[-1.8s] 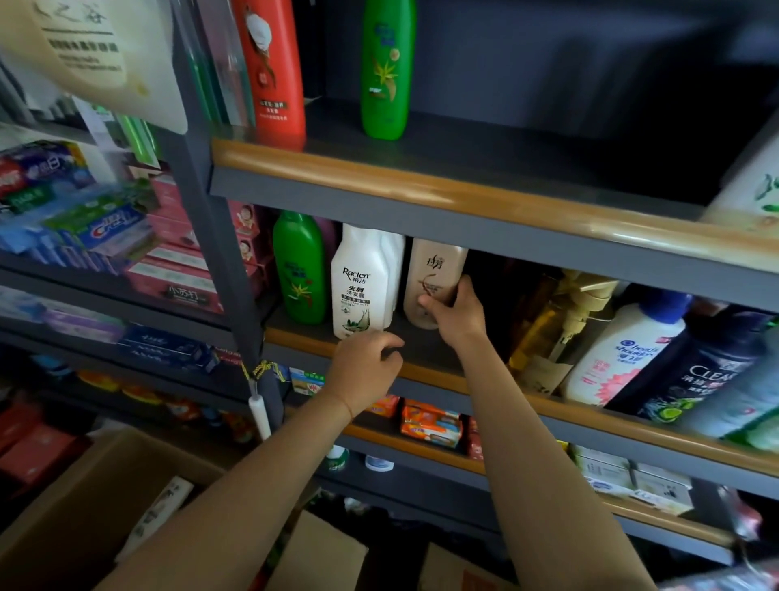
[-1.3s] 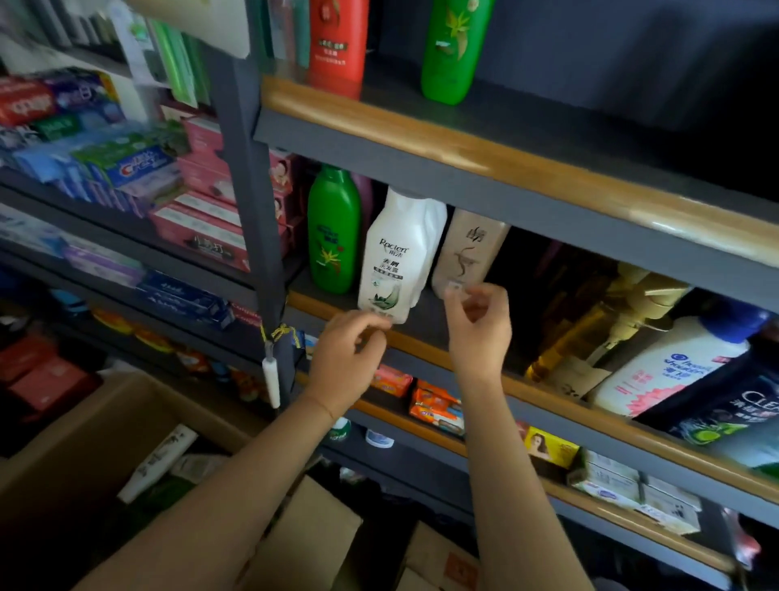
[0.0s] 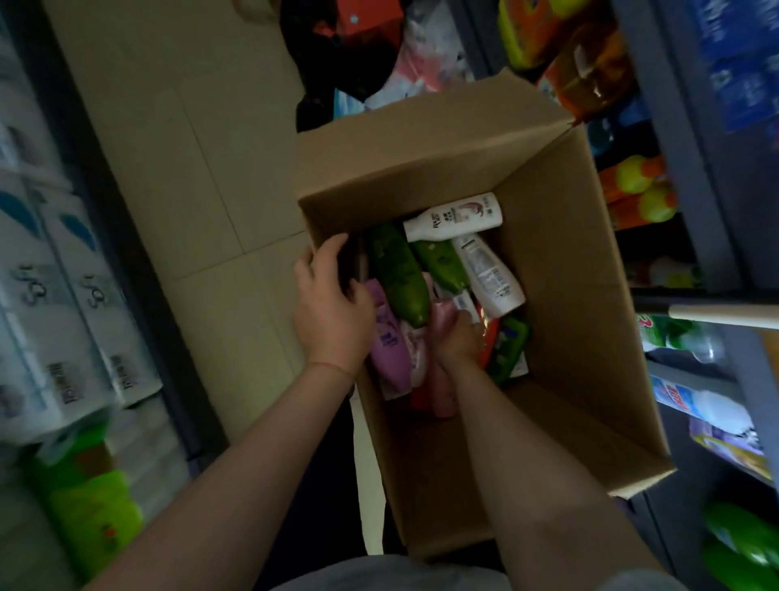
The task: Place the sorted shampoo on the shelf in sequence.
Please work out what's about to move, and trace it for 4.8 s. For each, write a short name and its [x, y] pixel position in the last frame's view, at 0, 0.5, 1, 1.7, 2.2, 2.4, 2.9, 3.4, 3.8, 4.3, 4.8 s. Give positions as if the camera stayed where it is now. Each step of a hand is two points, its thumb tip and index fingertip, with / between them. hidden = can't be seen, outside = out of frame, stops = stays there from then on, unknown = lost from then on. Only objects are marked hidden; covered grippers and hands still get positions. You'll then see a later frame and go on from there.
salmon pink shampoo bottle: [441, 356] [427, 363] outside hidden hidden hidden hidden hidden hidden hidden hidden
left hand: [352, 280]/[344, 233] [351, 282]/[348, 247] outside/[730, 435] unknown
right hand: [426, 329]/[452, 320] [413, 343]/[416, 334] outside unknown

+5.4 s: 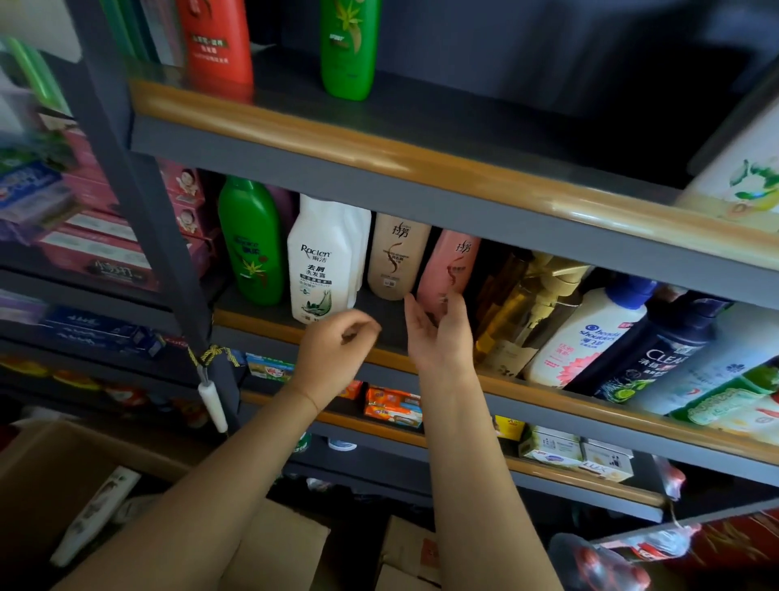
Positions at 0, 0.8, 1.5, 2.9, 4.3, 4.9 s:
purple-pink shampoo bottle: hidden outside outside [232, 281] [237, 249] [237, 248]
left hand: [373, 327]/[382, 330] outside outside [246, 320]/[218, 279] [229, 285]/[239, 265] [222, 261]/[237, 265]
right hand: [441, 289]/[434, 294] outside outside [228, 336]/[254, 285] [263, 298]/[276, 280] [282, 291]/[280, 279]

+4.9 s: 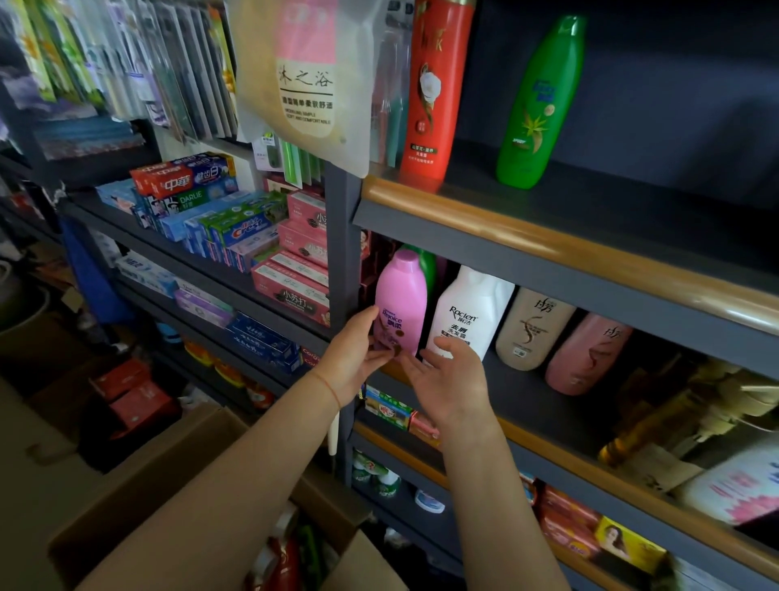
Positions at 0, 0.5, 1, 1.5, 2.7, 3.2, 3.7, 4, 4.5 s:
purple-pink shampoo bottle: [400, 302] [403, 295] [405, 296] [412, 296] hidden hidden hidden hidden [434, 271]
large olive green shampoo bottle: [154, 555] [154, 555] [154, 555] [154, 555] [154, 555] [142, 565] [131, 564] [121, 554] [223, 460]
left hand: [382, 309]/[389, 313] [389, 300]/[397, 304] [392, 296]/[402, 300] [400, 287]/[412, 293] [120, 585]/[73, 571] outside/[69, 590] outside/[74, 584] [143, 578]/[97, 533] [247, 432]/[248, 416]
right hand: [426, 344]/[424, 332] [424, 343]/[425, 326] [438, 336]/[433, 319] [442, 338]/[439, 320] outside outside [156, 568]/[178, 556] [189, 558]/[194, 577] [269, 450]/[277, 453]

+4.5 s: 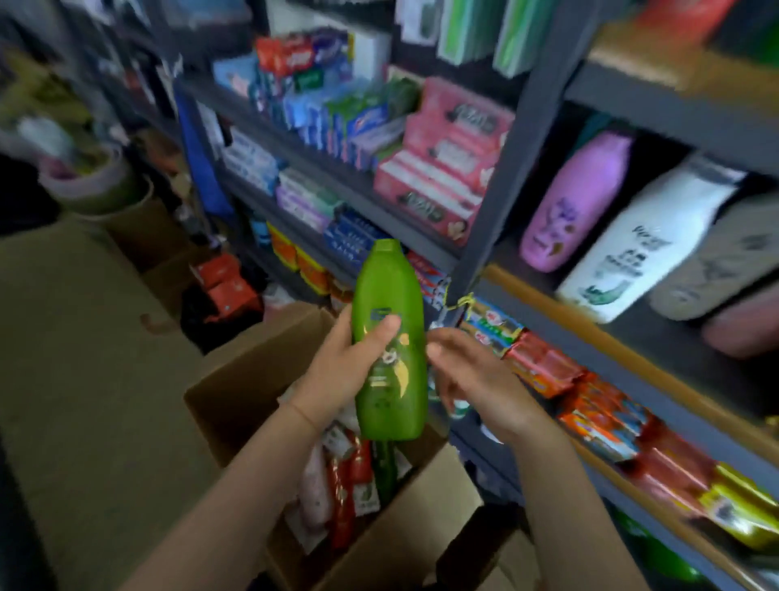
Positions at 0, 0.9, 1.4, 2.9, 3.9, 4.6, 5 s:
large olive green shampoo bottle: [389, 344] [564, 222] [564, 207] [572, 203] hidden hidden hidden
pale pink shampoo bottle: [315, 485] [315, 485] [315, 485] [315, 485] [315, 485] [309, 460] [298, 458]
left hand: [396, 324]/[395, 309] [548, 255]/[542, 212] [542, 213]/[531, 201] [544, 202]/[546, 221] [270, 447]/[273, 454] [253, 434]/[251, 424] [257, 428]/[255, 424]
right hand: [419, 345]/[419, 350] [540, 256]/[569, 244] [552, 264]/[575, 234] [573, 256]/[569, 241] [343, 458]/[340, 465] [292, 498]/[331, 484] [282, 471]/[302, 467]

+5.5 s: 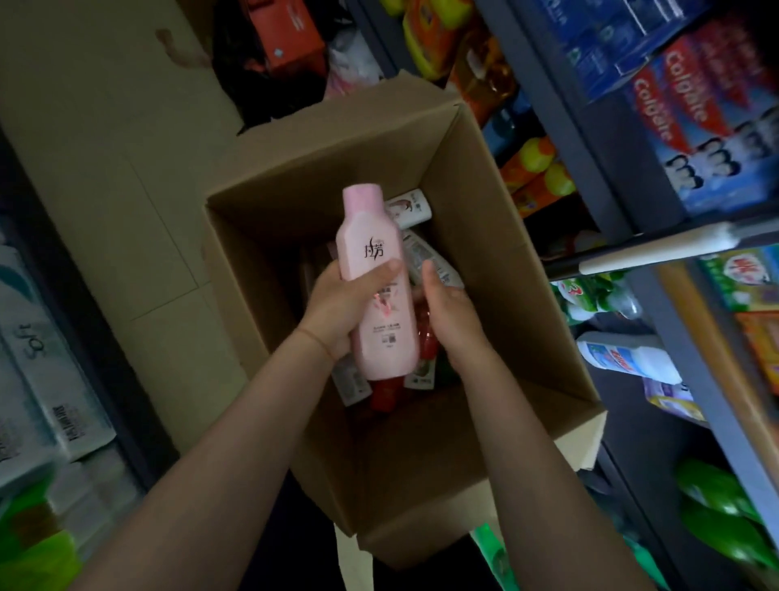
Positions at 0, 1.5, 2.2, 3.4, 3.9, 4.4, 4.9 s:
cream white shampoo bottle: [432, 261] [643, 359] hidden hidden hidden hidden hidden
left hand: [399, 269]/[388, 259] [645, 334]/[527, 250] unknown
right hand: [423, 262]/[399, 288] [593, 350]/[602, 279] unknown

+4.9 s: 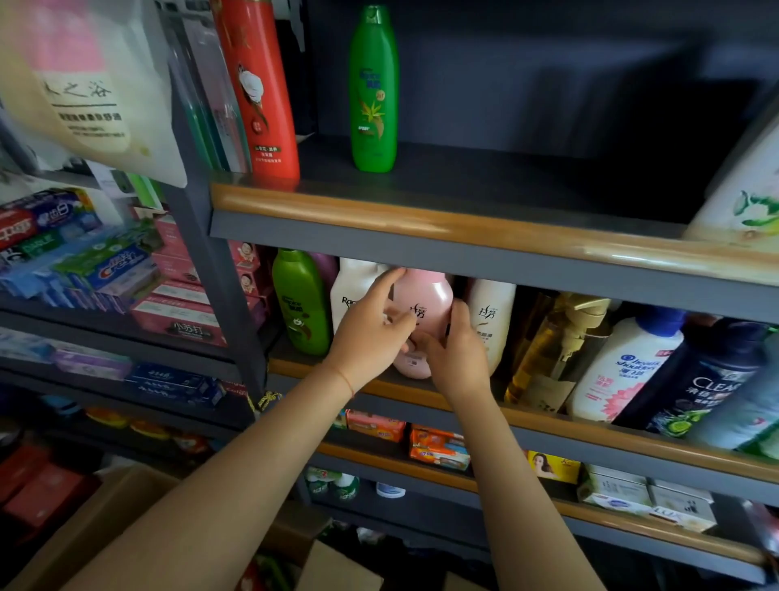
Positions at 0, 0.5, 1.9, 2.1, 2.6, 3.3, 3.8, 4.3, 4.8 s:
pale pink shampoo bottle: [421, 319] [420, 320] hidden hidden hidden hidden hidden hidden [336, 351]
small olive green shampoo bottle: hidden hidden outside outside outside outside outside outside [113, 453]
left hand: [409, 311]/[403, 265] [395, 350]/[408, 349] outside outside outside outside outside outside [15, 466]/[39, 477]
right hand: [421, 330]/[440, 314] [435, 359]/[421, 354] outside outside outside [177, 557]/[171, 580] outside outside/[158, 587] [101, 386]/[106, 395]

